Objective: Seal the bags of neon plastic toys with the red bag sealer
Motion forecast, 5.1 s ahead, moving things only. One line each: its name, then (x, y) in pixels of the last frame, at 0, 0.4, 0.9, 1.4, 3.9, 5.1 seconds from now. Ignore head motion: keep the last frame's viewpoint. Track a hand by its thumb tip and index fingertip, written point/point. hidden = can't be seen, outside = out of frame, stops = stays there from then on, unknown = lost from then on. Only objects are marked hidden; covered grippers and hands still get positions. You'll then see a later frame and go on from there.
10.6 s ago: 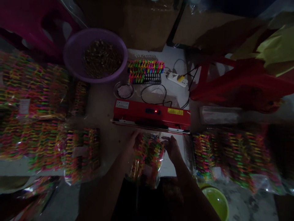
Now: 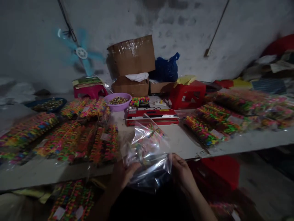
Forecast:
clear plastic bag: (147, 157) (140, 170) (147, 172) (150, 172) (149, 171) (141, 179)
labelled bundle of neon toys: (146, 142) (146, 142) (146, 142) (146, 142) (146, 145) (159, 146)
left hand: (138, 162)/(137, 159) (127, 162)/(125, 171) (113, 154)/(110, 152) (134, 146)/(129, 139) (144, 174)/(142, 181) (134, 157)/(136, 162)
right hand: (167, 156)/(166, 164) (180, 154)/(158, 146) (185, 175)/(186, 177) (171, 150)/(146, 151) (159, 139)/(158, 136) (146, 176)/(146, 152)

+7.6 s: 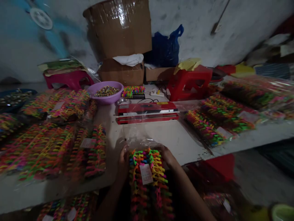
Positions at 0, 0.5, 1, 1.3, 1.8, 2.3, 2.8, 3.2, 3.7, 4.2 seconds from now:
clear plastic bag: (145, 150) (144, 148) (146, 147) (146, 145) (146, 154) (149, 148) (149, 147) (155, 158) (155, 167) (158, 175)
labelled bundle of neon toys: (149, 183) (147, 189) (149, 187) (149, 189) (149, 190) (151, 193) (152, 189) (157, 194) (157, 198) (158, 200)
left hand: (129, 150)/(128, 144) (130, 162)/(132, 152) (130, 162)/(133, 158) (125, 161)/(132, 151) (128, 168)/(131, 165) (129, 188)/(133, 184) (134, 167)/(136, 166) (137, 184)/(140, 185) (135, 184)/(136, 191) (133, 209)/(131, 218)

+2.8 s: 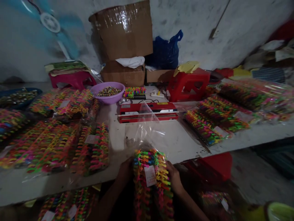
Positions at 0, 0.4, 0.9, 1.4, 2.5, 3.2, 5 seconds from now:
clear plastic bag: (149, 144) (155, 154) (155, 161) (158, 168) (158, 150) (159, 149) (149, 145)
labelled bundle of neon toys: (153, 183) (157, 187) (157, 189) (158, 191) (158, 155) (159, 152) (149, 152)
left hand: (135, 162)/(137, 162) (138, 177)/(141, 179) (137, 177)/(137, 183) (135, 198)/(133, 207) (145, 180)/(145, 183) (153, 178)/(140, 158) (136, 81)/(143, 85)
right hand: (162, 169)/(160, 167) (171, 176)/(169, 178) (175, 174)/(173, 174) (182, 199)/(179, 201) (179, 173)/(177, 169) (181, 182)/(180, 175) (135, 108)/(140, 107)

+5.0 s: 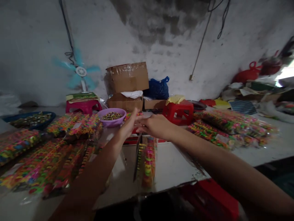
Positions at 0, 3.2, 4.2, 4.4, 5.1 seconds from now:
clear plastic bag: (147, 157) (151, 147) stops
labelled bundle of neon toys: (147, 161) (153, 153) stops
right hand: (138, 128)/(141, 128) (165, 131)/(166, 135) (161, 134)/(160, 134) (160, 133)/(160, 133) (158, 131)/(159, 133)

